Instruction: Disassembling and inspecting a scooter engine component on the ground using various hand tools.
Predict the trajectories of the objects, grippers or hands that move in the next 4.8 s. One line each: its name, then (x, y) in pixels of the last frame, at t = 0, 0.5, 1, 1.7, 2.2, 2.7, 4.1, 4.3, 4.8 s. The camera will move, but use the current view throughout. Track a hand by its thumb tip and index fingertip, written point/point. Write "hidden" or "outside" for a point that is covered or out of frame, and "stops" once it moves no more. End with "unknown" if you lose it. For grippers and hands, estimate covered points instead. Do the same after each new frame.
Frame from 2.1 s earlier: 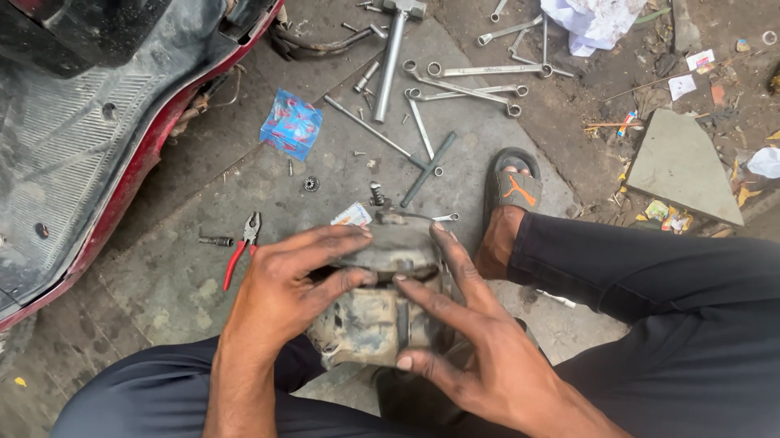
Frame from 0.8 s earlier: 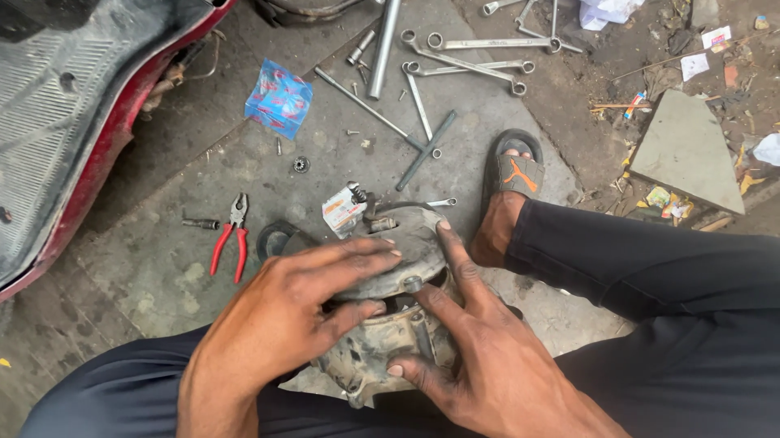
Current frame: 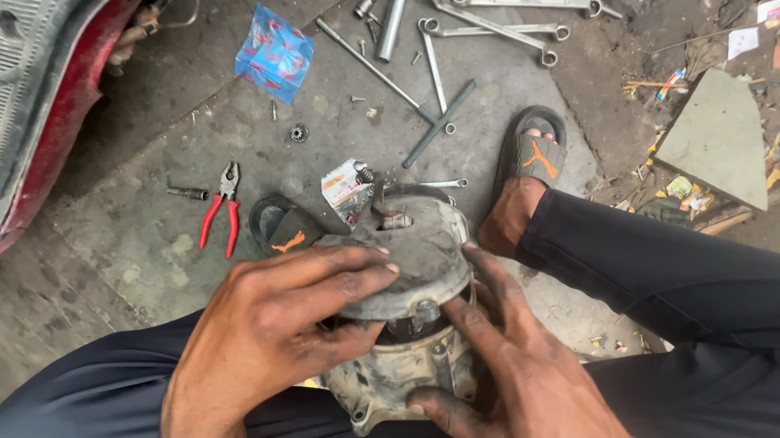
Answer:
grey metal engine casing with cover: (402, 316) (408, 310) (412, 318) (414, 321) (414, 315) (416, 307) (322, 264) (307, 250) (326, 258)
left hand: (373, 333)/(389, 269) (380, 277)/(386, 226) (376, 280)/(379, 236) (391, 300)/(394, 255) (389, 297)/(389, 253) (397, 303)/(385, 254) (234, 228)/(208, 201) (225, 219)/(205, 197) (242, 223)/(222, 202)
right hand: (431, 403)/(456, 305) (436, 371)/(471, 266) (426, 381)/(452, 284) (422, 410)/(425, 290) (426, 406)/(434, 296) (433, 404)/(442, 303) (385, 221)/(397, 212) (367, 250)/(379, 232) (330, 260)/(339, 241)

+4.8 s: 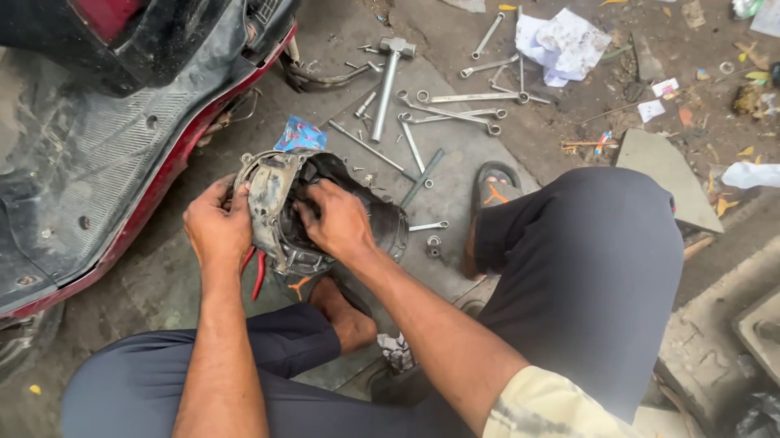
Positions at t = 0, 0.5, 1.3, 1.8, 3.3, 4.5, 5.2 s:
left hand: (245, 186)/(235, 175) (243, 187)/(233, 175) (243, 186)/(238, 174) (248, 186)/(239, 175) (252, 186)/(243, 172) (268, 179)/(257, 163) (293, 206)/(266, 162)
right hand: (299, 208)/(306, 197) (297, 208)/(309, 197) (302, 211)/(312, 198) (301, 201)/(312, 200) (308, 204)/(320, 201) (300, 203)/(295, 202) (295, 210)/(287, 210)

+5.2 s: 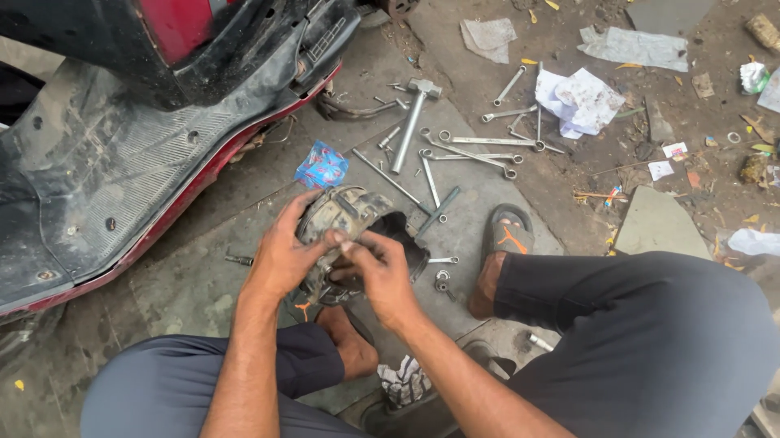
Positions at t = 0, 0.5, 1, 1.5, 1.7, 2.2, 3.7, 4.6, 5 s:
grey metal engine casing with cover: (351, 234) (355, 236) (354, 235) (363, 240) (376, 243) (364, 261) (362, 275) (413, 193) (391, 248)
left hand: (341, 238)/(317, 192) (355, 266)/(327, 195) (360, 271)/(342, 201) (371, 289)/(361, 200) (369, 234)/(360, 198) (364, 227)/(339, 198) (388, 242)/(378, 209) unknown
right hand: (344, 243)/(334, 241) (389, 210)/(383, 196) (383, 196)/(365, 197) (401, 212)/(386, 203) (410, 231)/(406, 211) (387, 315)/(397, 282) (400, 246)/(401, 209) (412, 185)/(410, 181) (408, 240)/(427, 224)

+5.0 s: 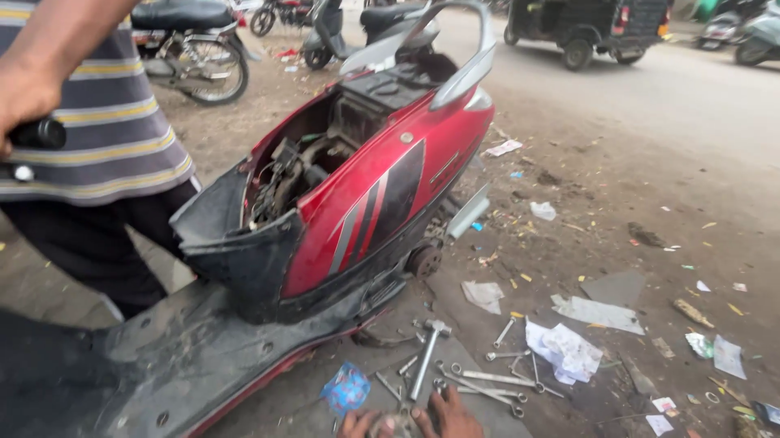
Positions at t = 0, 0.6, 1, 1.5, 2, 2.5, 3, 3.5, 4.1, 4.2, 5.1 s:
grey metal engine casing with cover: (396, 427) (385, 419) (384, 417) (377, 419) (379, 418) (387, 408) (385, 393) (364, 374) (364, 376) stops
left hand: (390, 422)/(378, 408) (328, 385)/(338, 387) (327, 378)/(340, 385) (317, 370)/(338, 377) (319, 368)/(336, 373) (380, 383)/(345, 356) (369, 374)/(349, 352) (347, 355)/(322, 342) (352, 360)/(322, 345) stops
right hand: (416, 413)/(430, 401) (411, 366)/(416, 378) (415, 364)/(417, 379) outside/(407, 360) outside/(409, 369) outside/(415, 358) outside/(415, 354) (396, 409)/(414, 378) outside outside outside

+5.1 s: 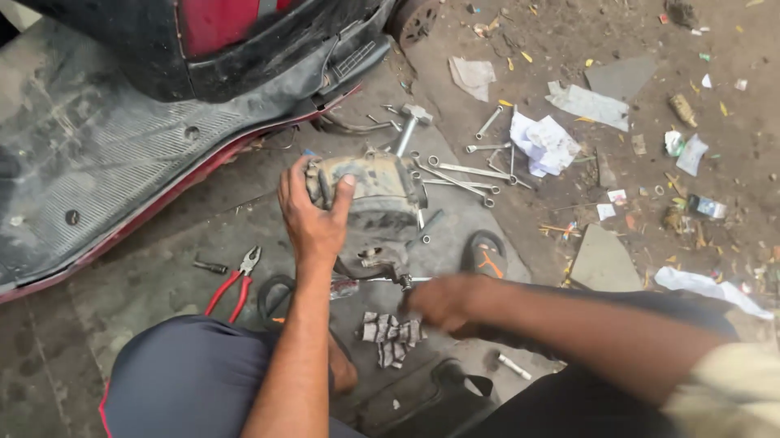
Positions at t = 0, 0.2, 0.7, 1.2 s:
right hand: (436, 329)/(408, 313) (454, 240)/(429, 197) (420, 232)/(398, 143) (424, 234)/(401, 146)

